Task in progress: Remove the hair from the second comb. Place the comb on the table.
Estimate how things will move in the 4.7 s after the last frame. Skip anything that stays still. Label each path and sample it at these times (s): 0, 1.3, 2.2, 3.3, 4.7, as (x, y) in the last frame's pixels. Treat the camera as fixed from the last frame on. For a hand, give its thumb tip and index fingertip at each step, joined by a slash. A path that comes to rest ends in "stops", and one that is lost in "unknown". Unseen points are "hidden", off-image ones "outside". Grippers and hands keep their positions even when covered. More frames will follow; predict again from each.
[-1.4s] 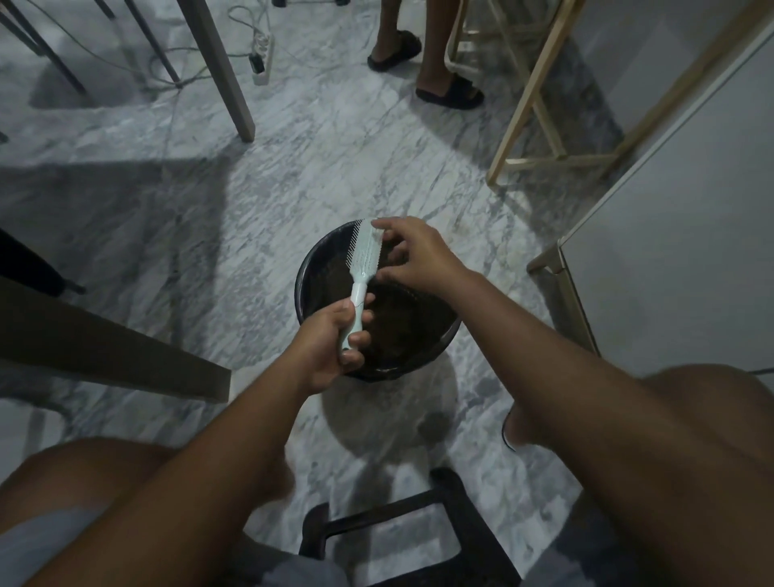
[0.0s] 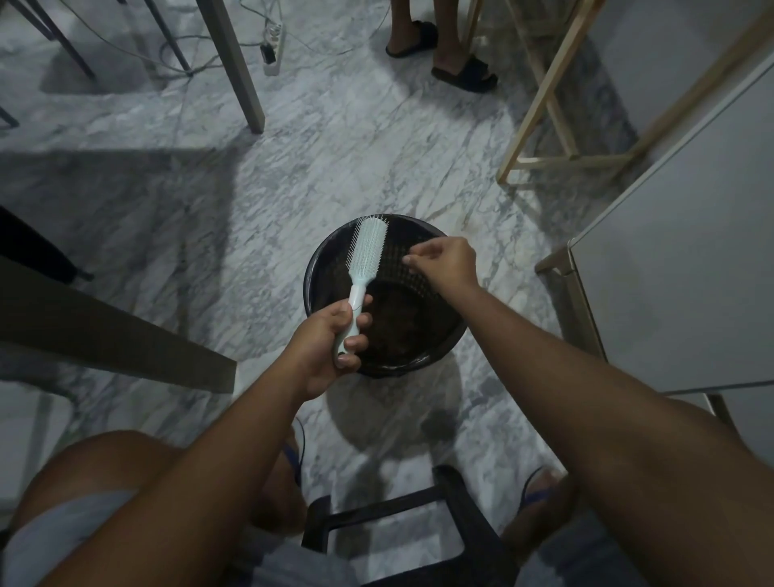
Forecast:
pale mint green hairbrush: (359, 281) (364, 295) (378, 308) hidden hidden
left hand: (353, 311)/(374, 303) (362, 310)/(379, 315) (376, 317)/(391, 323) unknown
right hand: (407, 259)/(414, 254) (399, 301)/(412, 283) (400, 313)/(412, 277) unknown

